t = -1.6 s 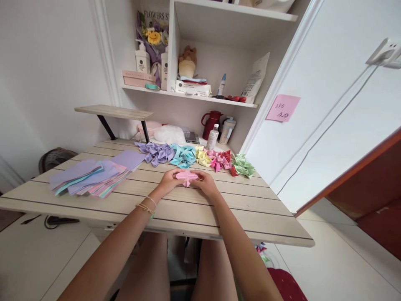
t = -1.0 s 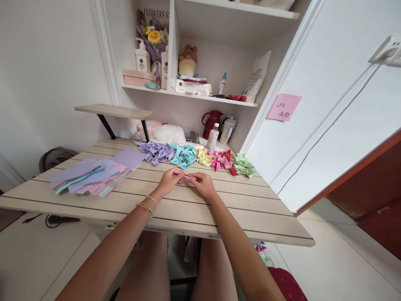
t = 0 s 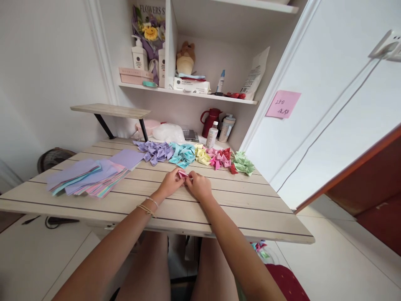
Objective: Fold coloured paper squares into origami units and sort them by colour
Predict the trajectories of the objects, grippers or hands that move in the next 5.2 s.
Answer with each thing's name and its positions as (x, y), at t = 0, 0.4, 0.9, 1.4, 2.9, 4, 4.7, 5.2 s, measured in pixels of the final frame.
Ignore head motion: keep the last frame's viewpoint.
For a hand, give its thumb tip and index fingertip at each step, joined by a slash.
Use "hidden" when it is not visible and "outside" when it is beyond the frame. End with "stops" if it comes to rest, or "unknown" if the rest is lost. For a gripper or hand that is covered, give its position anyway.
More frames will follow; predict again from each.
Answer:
left hand: (186, 179)/(186, 173) (184, 174)/(184, 171) (180, 170)/(181, 172) (183, 173)/(182, 173) (187, 179)/(185, 171) (188, 185)/(185, 176) (187, 181)/(187, 184) (183, 172)/(183, 172)
right hand: (188, 178)/(189, 177) (191, 175)/(188, 170) (194, 172)/(191, 169) (193, 173)/(191, 174) (191, 178)/(189, 176) (187, 180)/(185, 177) (188, 181)/(188, 180) (190, 178)/(189, 179)

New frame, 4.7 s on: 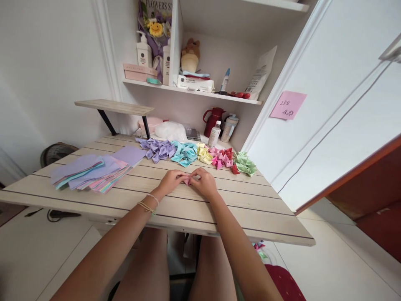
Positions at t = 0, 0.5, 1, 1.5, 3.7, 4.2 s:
pink origami unit: (187, 180) (187, 176) (187, 177) (188, 174) (217, 164) (217, 164)
left hand: (189, 179)/(189, 182) (186, 170)/(185, 170) (190, 177)/(188, 175) (185, 169)/(186, 171) (84, 174)/(84, 175) (102, 178)/(94, 180)
right hand: (190, 179)/(190, 179) (192, 177)/(191, 178) (191, 176)/(189, 176) (189, 177)/(190, 173) (206, 172)/(209, 164) (206, 172)/(206, 166)

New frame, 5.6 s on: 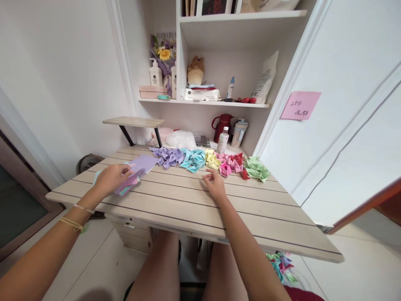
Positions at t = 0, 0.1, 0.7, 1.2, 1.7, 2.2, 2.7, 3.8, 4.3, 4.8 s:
purple paper square: hidden (149, 164) (195, 179) (192, 178) (187, 178) (194, 174) (198, 170) (195, 177) (194, 178) (196, 180)
right hand: (204, 177)/(206, 171) (202, 177)/(204, 170) (207, 174)/(203, 175) (208, 178)/(203, 177) (197, 187)/(193, 180) (198, 181)/(198, 181) (204, 175)/(206, 169) (199, 182)/(202, 177) (197, 181)/(200, 176) (194, 183)/(199, 176)

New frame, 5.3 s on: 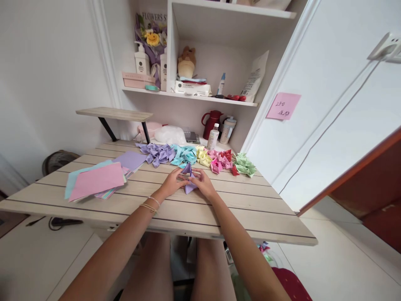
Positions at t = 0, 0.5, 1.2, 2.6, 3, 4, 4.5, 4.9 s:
left hand: (190, 183)/(189, 173) (187, 180)/(190, 174) (186, 179)/(186, 174) (186, 175)/(187, 175) (187, 177)/(187, 174) (189, 185)/(187, 180) (188, 186)/(187, 179) (189, 185)/(190, 182)
right hand: (190, 180)/(192, 171) (194, 178)/(191, 172) (195, 179)/(195, 176) (191, 179)/(189, 175) (191, 179)/(189, 177) (192, 180)/(191, 182) (192, 180)/(190, 180) (191, 184)/(188, 177)

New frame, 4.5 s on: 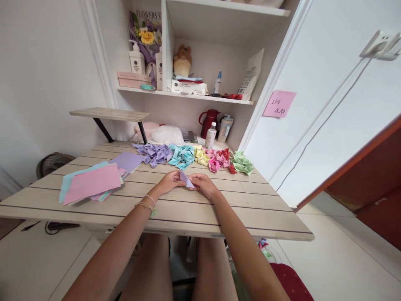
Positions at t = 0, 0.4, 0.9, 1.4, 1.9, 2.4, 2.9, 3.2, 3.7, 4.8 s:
left hand: (186, 186)/(185, 179) (187, 185)/(187, 182) (186, 179)/(183, 177) (183, 175)/(183, 173) (184, 176)/(182, 175) (186, 181)/(182, 171) (186, 180)/(183, 174) (186, 180)/(185, 174) (183, 178)/(185, 178) (186, 179)/(184, 173)
right hand: (190, 180)/(188, 180) (189, 183)/(185, 177) (196, 176)/(191, 173) (191, 178)/(188, 172) (190, 177)/(188, 173) (189, 179)/(187, 171) (192, 176)/(190, 172) (191, 178)/(189, 175) stops

